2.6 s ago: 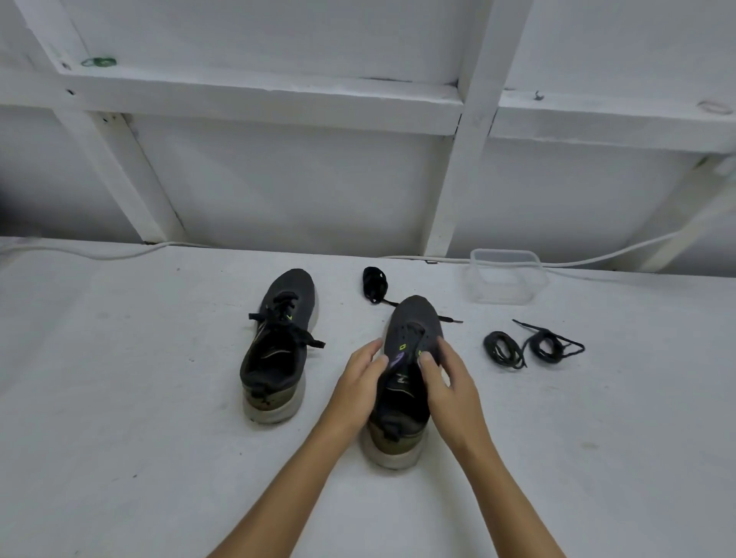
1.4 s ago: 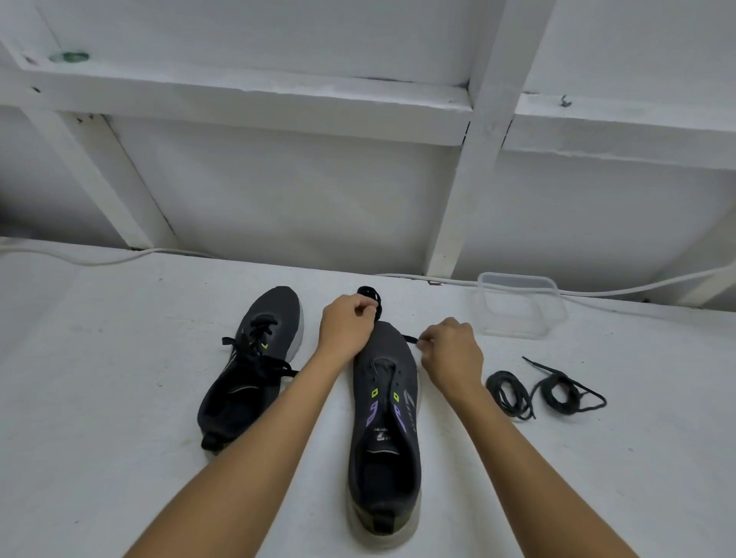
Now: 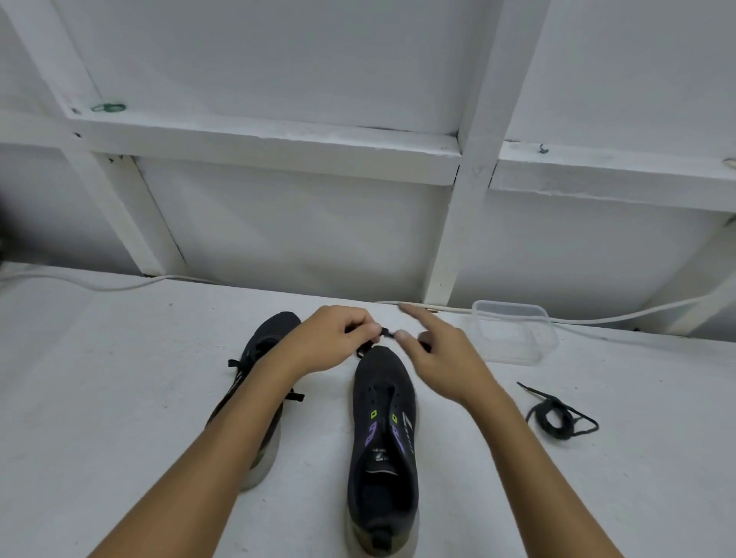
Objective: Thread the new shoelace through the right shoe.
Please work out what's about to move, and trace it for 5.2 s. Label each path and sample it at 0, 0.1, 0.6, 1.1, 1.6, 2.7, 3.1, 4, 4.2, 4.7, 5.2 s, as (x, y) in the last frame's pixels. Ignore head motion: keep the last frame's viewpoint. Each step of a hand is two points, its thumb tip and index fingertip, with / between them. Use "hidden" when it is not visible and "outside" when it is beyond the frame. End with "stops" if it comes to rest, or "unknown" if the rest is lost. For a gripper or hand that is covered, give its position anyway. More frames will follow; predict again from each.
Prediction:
flat black shoelace: (385, 334) (383, 338) (377, 336) (376, 335) (367, 332) (397, 335) (376, 334) (405, 335) (382, 336) (406, 336) (408, 342)
left hand: (376, 324)/(375, 344) (383, 324)/(382, 343) (370, 327)/(372, 345) (365, 333)/(365, 348) (357, 332)/(357, 348) (334, 325)/(333, 347) (347, 328)/(348, 350) (347, 349)/(355, 362) (327, 349)/(338, 359) (341, 335)/(341, 334) (357, 384)/(359, 382)
right hand: (398, 333)/(392, 313) (388, 332)/(380, 338) (387, 334)/(384, 343) (374, 339)/(371, 351) (370, 340)/(362, 344) (420, 319)/(417, 332) (386, 332)/(384, 346) (366, 348)/(364, 360) (394, 330)/(394, 345) (391, 376)/(384, 378) (376, 396)/(371, 389)

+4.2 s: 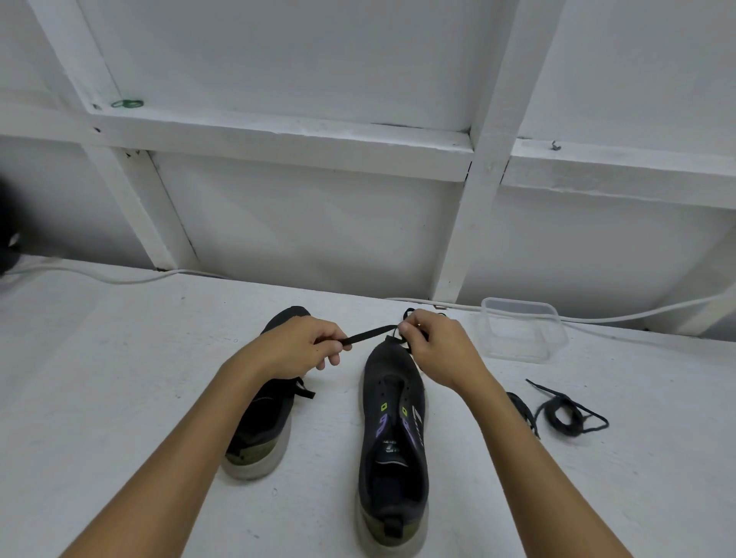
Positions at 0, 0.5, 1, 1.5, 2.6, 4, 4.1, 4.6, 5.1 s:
flat black shoelace: (393, 329) (417, 330) (418, 336) stops
left hand: (338, 342)/(350, 352) (353, 328)/(352, 327) (368, 377)/(370, 375) (371, 380)/(374, 385) (363, 384)/(363, 394) (397, 386)/(399, 379) stops
right hand: (404, 325)/(404, 339) (401, 370)/(394, 371) (386, 390)/(381, 383) (383, 388)/(378, 380) (412, 376)/(407, 388) (428, 384)/(428, 376) (421, 383)/(423, 376) (414, 377)/(411, 375) (416, 381)/(412, 377)

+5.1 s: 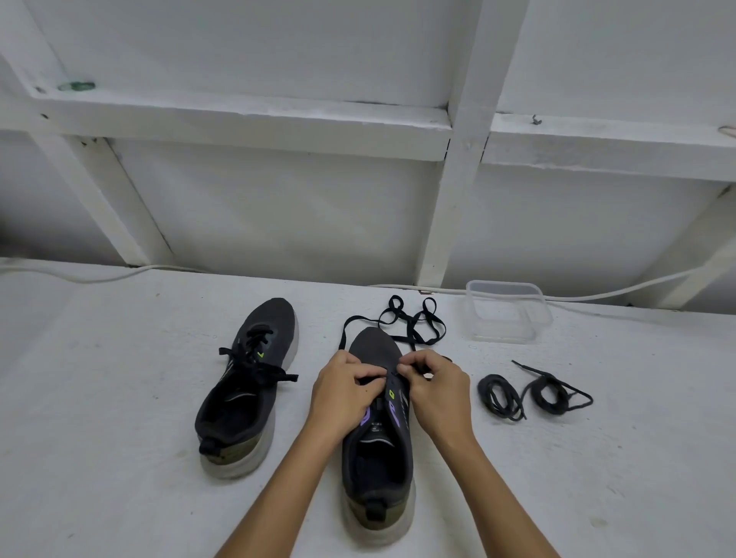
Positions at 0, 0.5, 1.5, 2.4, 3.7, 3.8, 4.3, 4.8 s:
left hand: (383, 375)/(385, 366) (383, 374)/(387, 365) (377, 367)/(379, 369) (373, 372)/(375, 377) (381, 375)/(386, 374) (383, 375)/(386, 376) (381, 378)/(384, 382) (356, 355)/(363, 359)
right hand: (402, 368)/(397, 365) (402, 366)/(398, 365) (380, 391)/(413, 337) (389, 398)/(379, 385) (400, 395)/(386, 370) (405, 397)/(387, 369) (409, 399)/(383, 374) (398, 407)/(391, 397)

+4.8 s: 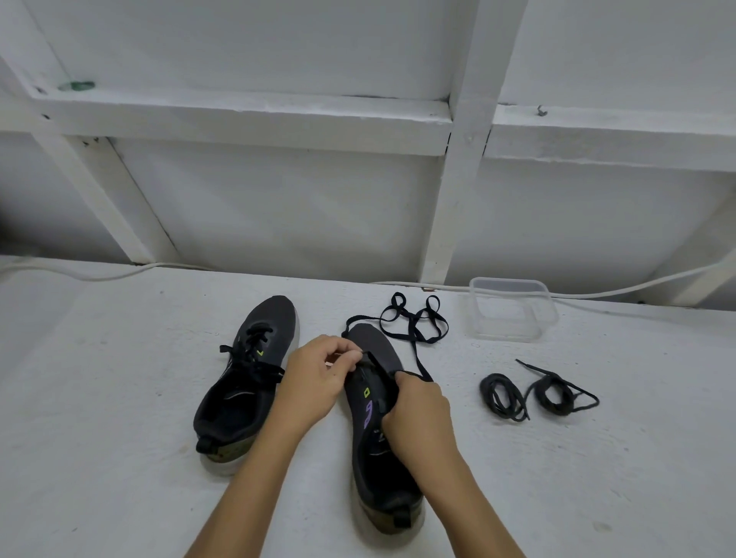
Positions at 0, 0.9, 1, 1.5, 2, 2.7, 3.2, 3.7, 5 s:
flat black shoelace: (409, 324) (406, 322) (406, 321) (400, 321) (394, 325) (402, 343) (395, 337) (412, 319) (400, 271)
left hand: (355, 354)/(361, 358) (366, 343)/(373, 337) (368, 343)/(375, 338) (408, 382)/(361, 365) (391, 383)/(369, 362) (390, 379)/(365, 360) (389, 382)/(360, 355) stops
right hand: (397, 406)/(391, 397) (370, 355)/(360, 347) (369, 354)/(358, 346) (374, 344)/(370, 349) (394, 280)/(382, 293) (386, 365)/(374, 343) (390, 323)/(401, 341) (422, 260)/(424, 257) (380, 63)/(352, 80)

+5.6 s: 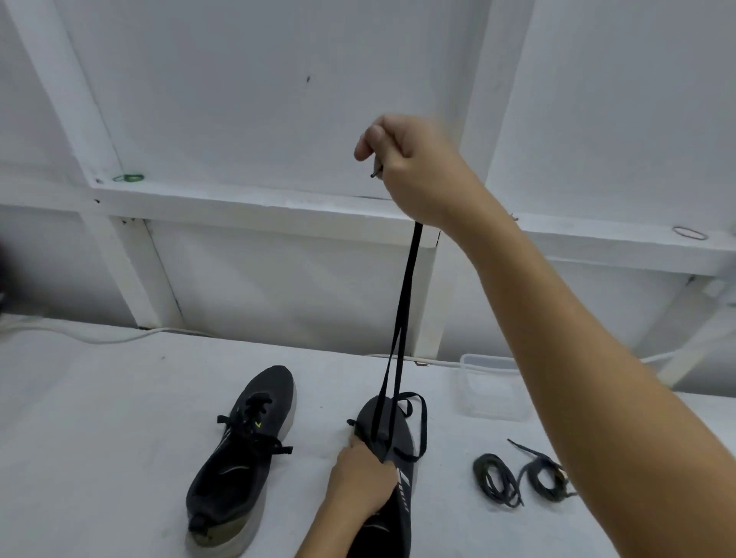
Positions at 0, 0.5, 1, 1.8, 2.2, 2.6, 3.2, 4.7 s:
flat black shoelace: (401, 328) (409, 325) (421, 387) (400, 416) (411, 408) (404, 410) (414, 355) (407, 393)
left hand: (382, 460)/(360, 433) (391, 439)/(344, 399) (381, 409)/(366, 397) (377, 440)/(385, 431) (390, 400)/(406, 405) (414, 470)/(356, 399) (385, 469)/(355, 420) (373, 401)/(375, 411)
right hand: (377, 128)/(362, 160) (377, 111)/(361, 144) (375, 313)/(398, 328) (381, 423)/(390, 436) (388, 423)/(394, 441) (384, 422)/(389, 436) (408, 312)/(405, 325) (389, 415)/(396, 417)

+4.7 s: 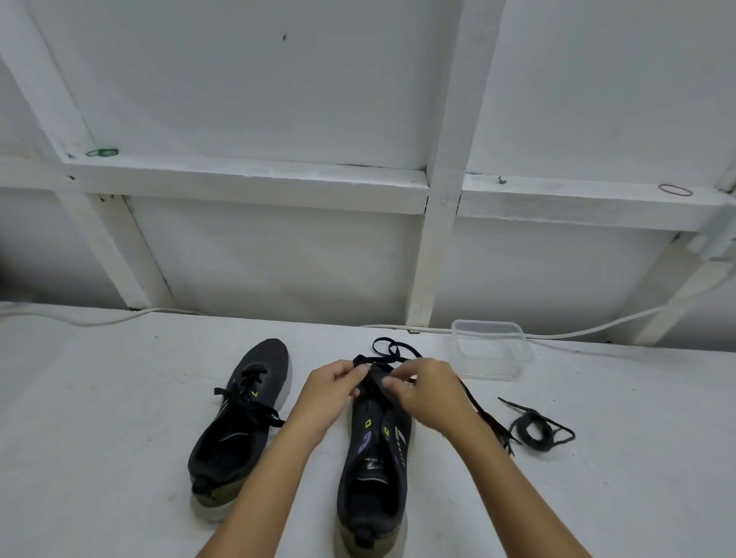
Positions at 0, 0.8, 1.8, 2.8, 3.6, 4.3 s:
flat black shoelace: (399, 358) (403, 359) (386, 372) (380, 376) (378, 364) (414, 378)
left hand: (366, 366)/(369, 376) (367, 358)/(369, 369) (354, 354)/(348, 372) (348, 352)/(351, 371) (317, 379)/(330, 389) (342, 414)/(346, 409)
right hand: (383, 379)/(389, 381) (380, 363)/(374, 386) (379, 358)/(372, 370) (360, 356)/(354, 363) (391, 340)/(386, 348) (369, 413)/(361, 411)

